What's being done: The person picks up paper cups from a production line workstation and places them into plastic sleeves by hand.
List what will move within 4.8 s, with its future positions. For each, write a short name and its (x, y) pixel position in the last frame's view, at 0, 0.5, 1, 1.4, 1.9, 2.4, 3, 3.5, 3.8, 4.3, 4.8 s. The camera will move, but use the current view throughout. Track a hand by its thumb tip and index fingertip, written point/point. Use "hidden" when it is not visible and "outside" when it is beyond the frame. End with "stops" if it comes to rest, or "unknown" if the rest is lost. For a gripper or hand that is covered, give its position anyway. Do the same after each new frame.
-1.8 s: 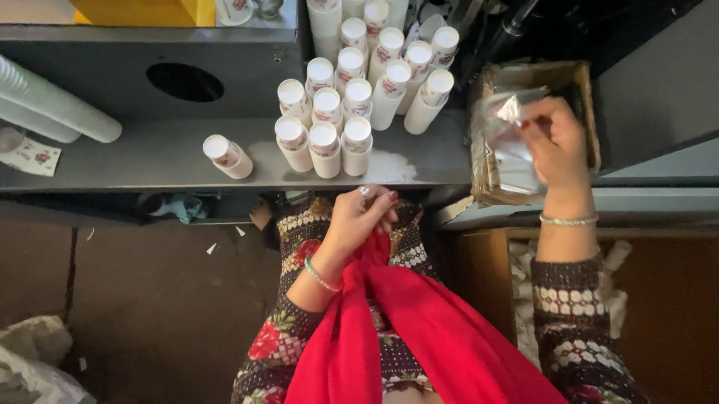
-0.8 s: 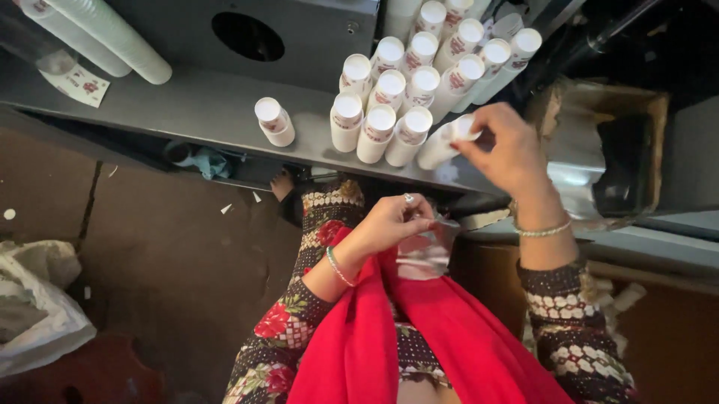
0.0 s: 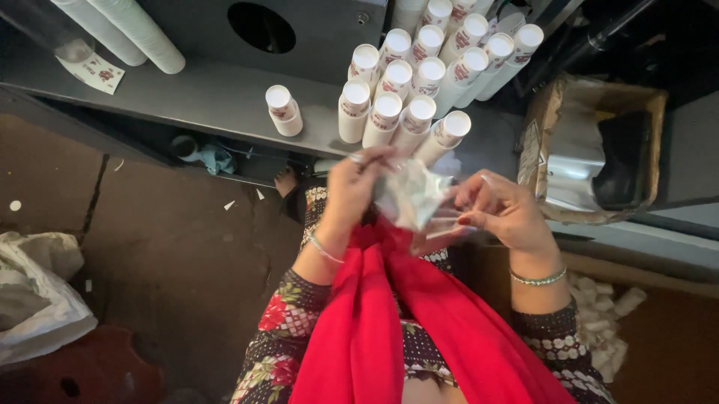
clear plastic sleeve: (420, 202) (436, 245) (433, 230) (447, 239) (448, 233) (439, 234) (441, 250) hidden hidden hidden hidden
clear plastic sleeve: hidden hidden hidden hidden hidden hidden hidden (427, 240) (419, 237) (414, 234) (430, 212)
stack of white paper cups: (443, 139) (443, 139) (443, 139) (443, 139) (450, 145) (438, 230) (440, 252) hidden hidden hidden hidden
stack of white paper cups: (458, 81) (458, 81) (458, 81) (458, 81) (458, 81) (458, 81) (458, 81) (458, 81) (471, 89) (451, 140) (445, 140)
left hand: (382, 169)/(396, 160) (439, 205)/(429, 206) (422, 183)/(428, 172) (453, 224)/(435, 223) (427, 144)/(430, 149) (433, 167)/(437, 163) (465, 231)/(465, 209) (456, 213)/(451, 213) (439, 204)/(438, 205) (440, 208)/(437, 204) (410, 152)/(409, 150)
right hand: (462, 219)/(470, 205) (469, 254)/(465, 249) (466, 199)/(462, 202) (441, 190)/(443, 192) (458, 124)/(459, 121) (458, 168)/(456, 167) (465, 249)/(474, 234) (522, 159)/(526, 144) (480, 87)/(486, 68) (460, 151)/(479, 129) (447, 210)/(441, 216)

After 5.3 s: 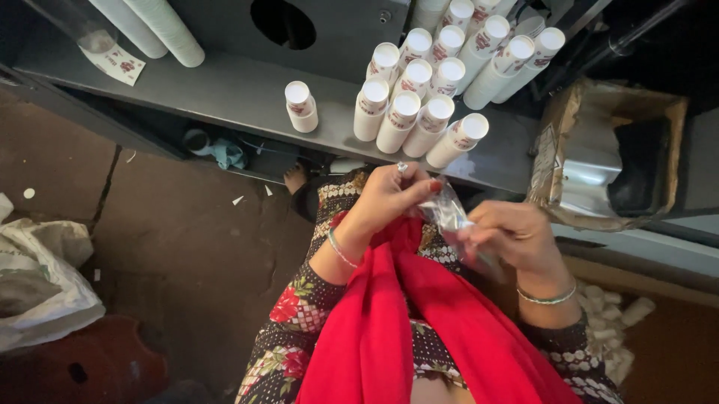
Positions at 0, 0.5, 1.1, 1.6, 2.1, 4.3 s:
clear plastic sleeve: (456, 222) (464, 213) (483, 230) (466, 193) (459, 242) hidden
stack of white paper cups: (457, 140) (457, 140) (457, 140) (461, 163) (465, 242) hidden
left hand: (434, 186)/(431, 191) (440, 188)/(451, 176) (467, 220)/(458, 219) (432, 167)/(434, 166) (461, 166)/(464, 159) (465, 150)/(466, 147)
right hand: (476, 235)/(469, 237) (485, 198)/(478, 201) (468, 183)/(470, 191) (466, 150)/(463, 151) (467, 181)/(471, 181) unknown

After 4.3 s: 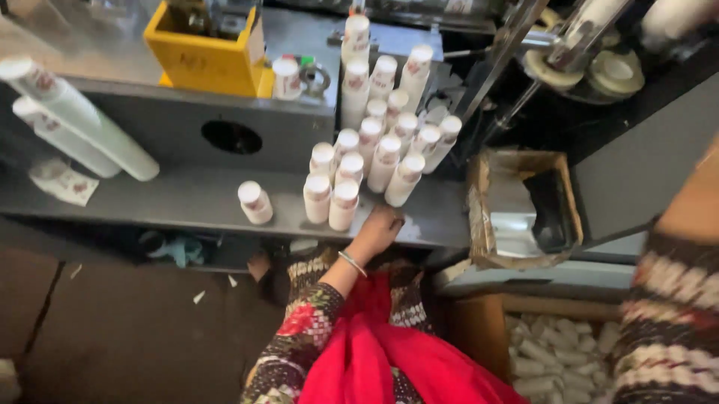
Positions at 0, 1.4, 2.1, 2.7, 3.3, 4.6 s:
short stack of white paper cups: (255, 202) (255, 202) (255, 202) (255, 202) (255, 200) (376, 193)
tall stack of white paper cups: hidden (390, 196) (380, 191) (414, 187) (367, 213) (346, 208)
left hand: (400, 223)/(400, 220) (361, 236)/(350, 226) (360, 223)/(359, 235) (362, 223)/(361, 243) (265, 218)/(240, 202) (347, 223)/(345, 233)

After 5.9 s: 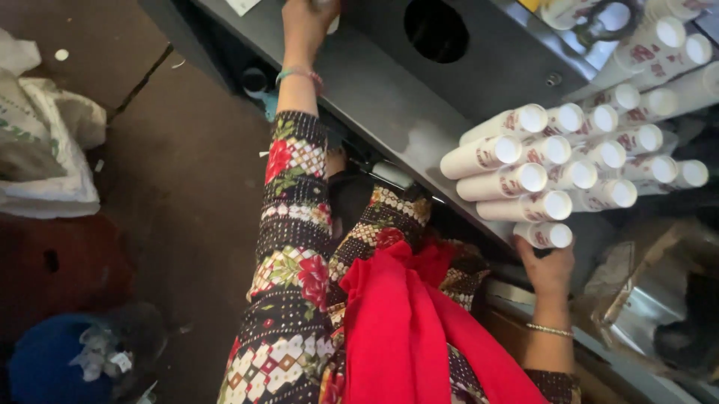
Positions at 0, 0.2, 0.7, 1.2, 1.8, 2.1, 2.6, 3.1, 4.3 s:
long stack of white paper cups: (328, 13) (356, 31) (531, 231) (606, 269) (623, 247) (623, 242) (626, 244) (641, 257) (600, 219)
left hand: (342, 9)/outside (365, 62)/(340, 35) (491, 252)/(489, 226) (546, 259)/(539, 237) (487, 233)/(485, 233) (514, 235)/(501, 234) (526, 245)/(512, 245) (531, 234)/(523, 230) (520, 226)/(500, 242)
right hand: (518, 238)/(552, 227) (516, 239)/(553, 231) outside (642, 329)/(689, 287) (571, 249)/(605, 229) (564, 249)/(601, 225) (564, 252)/(594, 228) (592, 269)/(622, 249) (539, 228)/(562, 198)

